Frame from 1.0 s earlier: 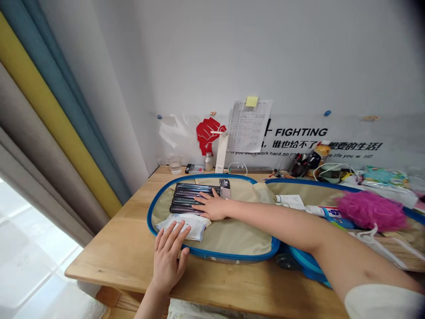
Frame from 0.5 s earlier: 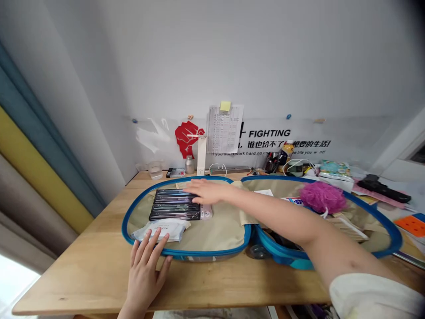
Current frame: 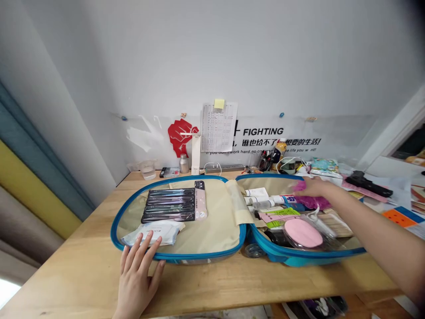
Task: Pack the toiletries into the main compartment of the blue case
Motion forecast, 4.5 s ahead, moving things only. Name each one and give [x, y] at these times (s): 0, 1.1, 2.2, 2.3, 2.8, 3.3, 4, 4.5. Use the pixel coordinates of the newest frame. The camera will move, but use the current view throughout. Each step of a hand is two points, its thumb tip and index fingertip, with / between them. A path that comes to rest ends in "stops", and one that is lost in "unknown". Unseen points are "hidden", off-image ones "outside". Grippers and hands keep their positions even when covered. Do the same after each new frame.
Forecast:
pink mesh bath pouf: [311, 195] [137, 209] stops
right hand: [285, 181]/[292, 172] [140, 213]/[139, 196] [286, 192]/[281, 192] [297, 200]/[290, 200] [289, 215]/[283, 214] [288, 218]/[287, 217] [286, 215]/[285, 218] [284, 215]/[281, 212]

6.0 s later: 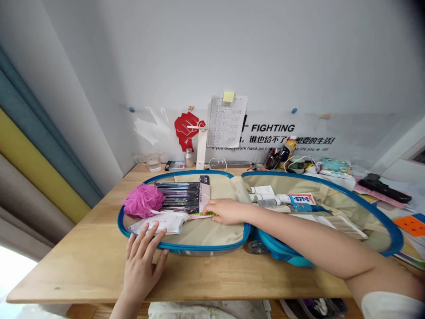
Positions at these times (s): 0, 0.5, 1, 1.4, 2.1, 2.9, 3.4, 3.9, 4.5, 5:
slim pink and green packet: [281, 223] [281, 223] [281, 223] [278, 218] [277, 214] [209, 216] [197, 222] stops
right hand: [213, 219]/[203, 216] [220, 202]/[210, 199] [285, 221]/[279, 215] [285, 222]/[277, 214] [283, 213]/[280, 212] [214, 221]/[202, 214] [207, 226]/[196, 225] [209, 224]/[198, 223] [212, 218]/[201, 223] [209, 215]/[215, 212]

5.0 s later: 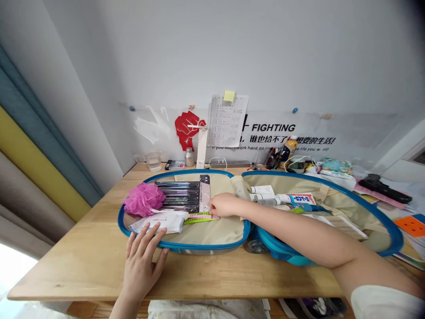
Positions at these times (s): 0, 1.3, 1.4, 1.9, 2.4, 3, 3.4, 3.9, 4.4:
slim pink and green packet: hidden hidden hidden hidden hidden [289, 215] [283, 212] [254, 190] [199, 224]
right hand: [208, 215]/[214, 212] [207, 223]/[210, 218] [209, 222]/[213, 218] [210, 217]/[206, 214] [222, 200]/[213, 195] [300, 214]/[288, 214] [296, 213]/[291, 215] [258, 192]/[251, 188] [205, 228]/[196, 225]

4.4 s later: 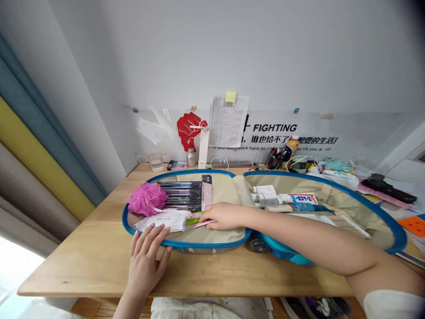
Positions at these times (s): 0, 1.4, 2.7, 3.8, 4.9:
round pink sponge in clear wrapper: hidden hidden [232, 200] [198, 225] [201, 222]
right hand: [207, 227]/[199, 224] [223, 199]/[214, 196] [247, 203]/[231, 198] [201, 241]/[189, 235] [283, 195]/[283, 192]

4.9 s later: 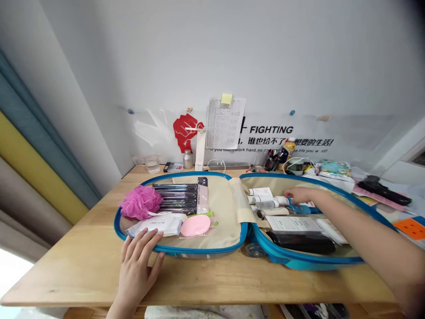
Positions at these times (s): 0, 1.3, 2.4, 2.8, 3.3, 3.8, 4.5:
white, blue and red toothpaste tube: [290, 199] [175, 204] [179, 208] stops
right hand: [279, 197]/[280, 194] [177, 208]/[175, 198] [257, 182]/[258, 184] [276, 208]/[279, 207] [284, 214]/[279, 207] [288, 215]/[280, 214] [292, 197]/[289, 200]

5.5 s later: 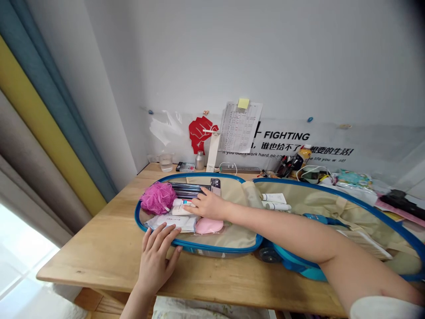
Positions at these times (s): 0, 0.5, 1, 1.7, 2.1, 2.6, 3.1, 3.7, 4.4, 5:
small white tube: [274, 197] [274, 197] [273, 197] [264, 182] [199, 188] [188, 193] [186, 199] [184, 203] stops
right hand: [194, 208]/[185, 208] [225, 182]/[217, 177] [282, 209]/[278, 205] [264, 187]/[261, 184] [198, 189]/[200, 188] [187, 194]/[190, 192] [186, 201]/[188, 197] [190, 204]/[177, 200] [246, 184]/[240, 183] [268, 200]/[268, 197]

